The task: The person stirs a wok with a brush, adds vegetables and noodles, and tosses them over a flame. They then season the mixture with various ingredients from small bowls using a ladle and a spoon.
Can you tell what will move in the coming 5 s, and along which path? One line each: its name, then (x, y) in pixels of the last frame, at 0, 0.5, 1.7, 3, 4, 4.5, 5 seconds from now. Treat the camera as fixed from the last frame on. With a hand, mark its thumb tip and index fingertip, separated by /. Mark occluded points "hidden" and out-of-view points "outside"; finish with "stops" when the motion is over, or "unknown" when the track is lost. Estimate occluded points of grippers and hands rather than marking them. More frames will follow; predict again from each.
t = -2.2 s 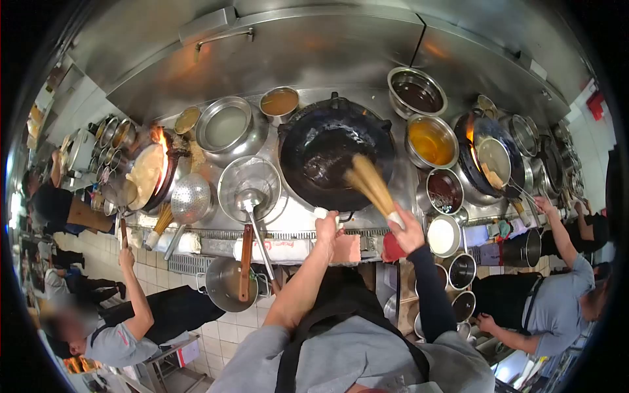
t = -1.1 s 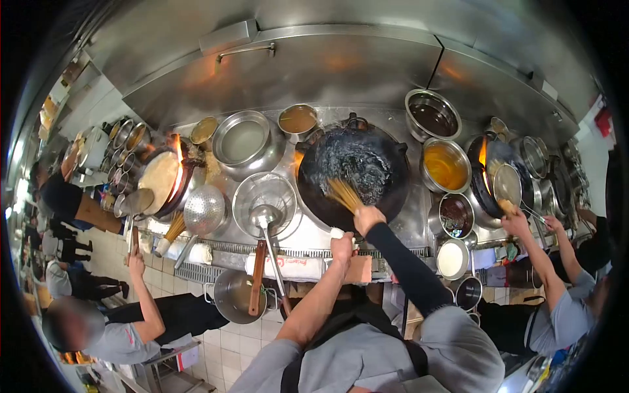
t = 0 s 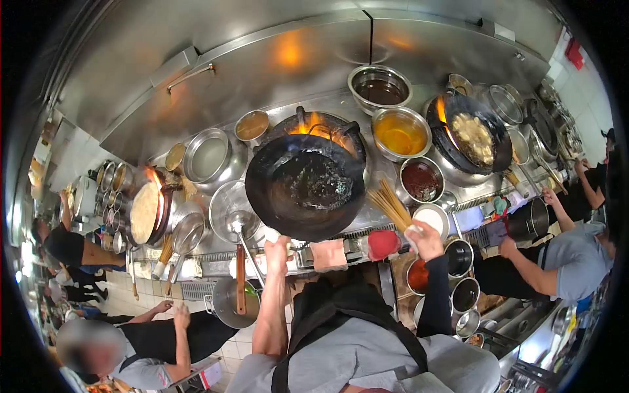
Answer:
black wok: (305, 187) (319, 169) (311, 168) stops
bamboo wok brush: (395, 209) (372, 209) (385, 218) stops
long steel ladle: (247, 249) (247, 249) (247, 249) (409, 164) (339, 199) (308, 215) (308, 212)
small white cloth: (272, 236) (282, 213) (314, 230) (333, 252) stops
left hand: (288, 237)/(287, 236) (301, 219)/(291, 217) (309, 219)/(316, 227) (344, 260)/(328, 244) (319, 260)/(326, 257) (314, 259)/(318, 266) (321, 257)/(323, 265)
right hand: (409, 231)/(412, 221) (381, 214)/(377, 215) (277, 295)/(279, 289) (414, 199)/(412, 200) (334, 251)/(344, 242) (381, 313)/(386, 308) (416, 349)/(426, 339)

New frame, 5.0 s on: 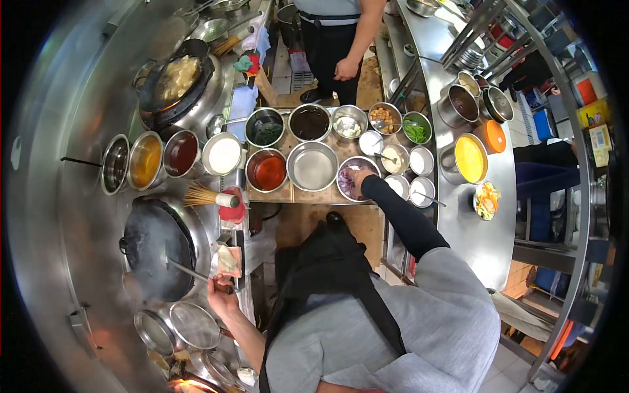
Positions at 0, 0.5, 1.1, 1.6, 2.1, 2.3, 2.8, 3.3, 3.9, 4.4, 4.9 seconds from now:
long steel ladle: (187, 270) (184, 269) (163, 301) (158, 320) (161, 274) (167, 272) (176, 270) (179, 276) (160, 290) (157, 301) (152, 284)
cylindrical steel container: (358, 179) (357, 178) (160, 262) (128, 269) (392, 170) (471, 245) (475, 265) stops
shallow steel bowl: (486, 200) (486, 200) (486, 200) (486, 200) (486, 200) (486, 200) (486, 200) (484, 212) (242, 215) (143, 264) (126, 242)
left hand: (207, 279)/(215, 279) (205, 279)/(212, 279) (196, 320)/(196, 321) (195, 347)/(194, 347) (184, 285)/(187, 289) (184, 280)/(190, 285) (183, 275)/(188, 281) (192, 283)/(197, 292) (185, 307)/(186, 308) (179, 317)/(180, 318) (172, 289)/(175, 291)
right hand: (358, 190)/(351, 176) (364, 203)/(369, 200) (176, 250)/(188, 253) (142, 251)/(142, 265) (384, 205)/(392, 204) (458, 251)/(457, 257) (479, 217)/(475, 216) (479, 226)/(474, 229) (283, 211)/(275, 199) (154, 248)/(149, 245) (152, 228)/(158, 226)

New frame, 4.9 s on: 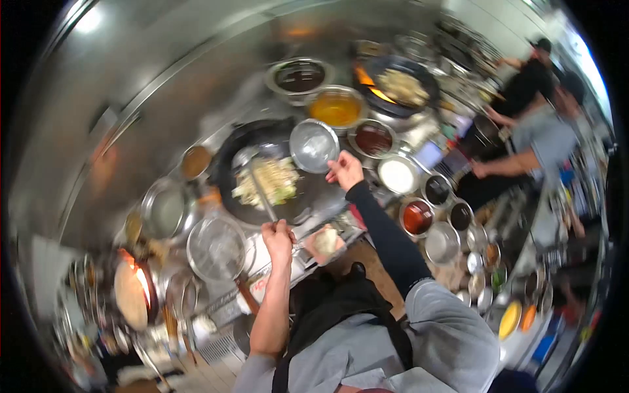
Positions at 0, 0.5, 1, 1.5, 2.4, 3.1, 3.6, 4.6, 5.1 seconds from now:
black wok: (272, 172) (272, 172) (272, 172) (272, 172) (273, 180) (269, 175) (268, 174) (277, 188) (277, 185)
long steel ladle: (259, 192) (319, 197) (319, 197) (297, 185) (433, 253) (439, 238) (312, 184) (328, 198) (330, 197)
small white cloth: (326, 241) (326, 241) (332, 238) (295, 274) (287, 241) (281, 231) (287, 228) (298, 236) (295, 232)
shallow steel bowl: (314, 145) (494, 334) (484, 361) (484, 361) (484, 361) (484, 361) hidden hidden hidden
left hand: (282, 219)/(279, 222) (324, 237)/(314, 233) (346, 249)/(336, 241) (290, 266)/(300, 265) (298, 235)/(299, 235) (289, 223)/(292, 223) (291, 217)/(295, 220) (310, 229)/(312, 231) (304, 224)/(307, 225)
right hand: (329, 162)/(337, 167) (473, 344)/(471, 346) (461, 305)/(450, 308) (322, 218)/(327, 210) (421, 298)/(422, 300) (438, 298)/(432, 292) (351, 229)/(349, 215) (371, 214)/(374, 213) (374, 214)/(370, 209)

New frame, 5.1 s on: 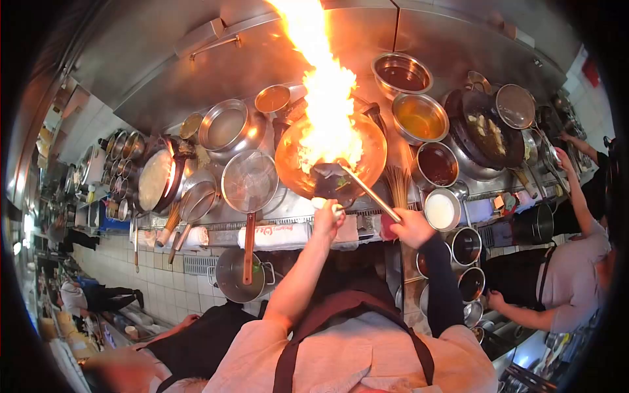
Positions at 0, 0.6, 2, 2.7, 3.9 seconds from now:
black wok: (330, 155) (333, 165) (328, 142) stops
long steel ladle: (365, 188) (362, 176) (326, 194) (245, 288) (234, 231)
small white cloth: (321, 203) (326, 221) (340, 227) stops
left hand: (332, 200)/(334, 203) (339, 218)/(340, 223) (253, 272)/(249, 270) (270, 377)/(272, 379) (262, 331)/(265, 332)
right hand: (394, 227)/(394, 221) (388, 219)/(388, 210) (350, 264)/(349, 256) (264, 301)/(268, 298) (286, 268)/(273, 269)

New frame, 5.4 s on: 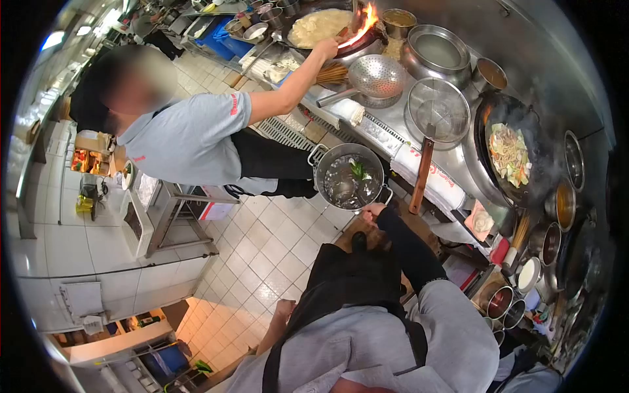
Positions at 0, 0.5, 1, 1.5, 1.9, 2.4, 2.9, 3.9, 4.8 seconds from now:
long steel ladle: (358, 196) (385, 200) (531, 172) (511, 151) (362, 198) (360, 199) (383, 203) (544, 196) (524, 186)
left hand: (295, 305)/(294, 306) (308, 268)/(309, 270) (330, 252)/(330, 252) (323, 266)/(320, 271) (307, 269)/(307, 273) (300, 295)/(298, 296) (315, 257)/(314, 263) (363, 245)/(363, 245) (365, 231)/(366, 232)
right hand: (363, 208)/(366, 211) (413, 238)/(401, 238) (529, 230)/(524, 223) (491, 224)/(485, 212) (374, 227)/(377, 229) (370, 220)/(371, 227) (405, 242)/(400, 240) (527, 226)/(528, 226) (526, 234)/(532, 223)

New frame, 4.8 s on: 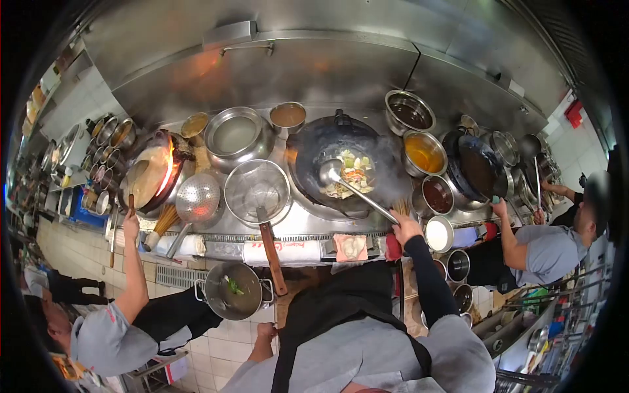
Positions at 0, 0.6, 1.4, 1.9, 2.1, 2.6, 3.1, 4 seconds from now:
long steel ladle: (360, 195) (404, 208) (378, 216) (379, 217) (370, 217) (388, 196) (392, 190) (366, 195)
mesh strainer with wooden handle: (257, 192) (259, 191) (230, 166) (246, 181) (264, 197) (269, 194) stops
left hand: (273, 323)/(274, 323) (271, 270)/(279, 271) (243, 264)/(237, 254) (265, 271)/(264, 269) (272, 279)/(273, 279) (248, 273)/(243, 270) (317, 235)/(315, 232) (352, 221)/(353, 218)
right hand: (394, 227)/(393, 213) (434, 246)/(435, 231) (385, 267)/(392, 263) (384, 268)/(390, 263) (390, 270)/(392, 261) (381, 236)/(383, 235) (404, 230)/(406, 230) (394, 230)/(394, 216)

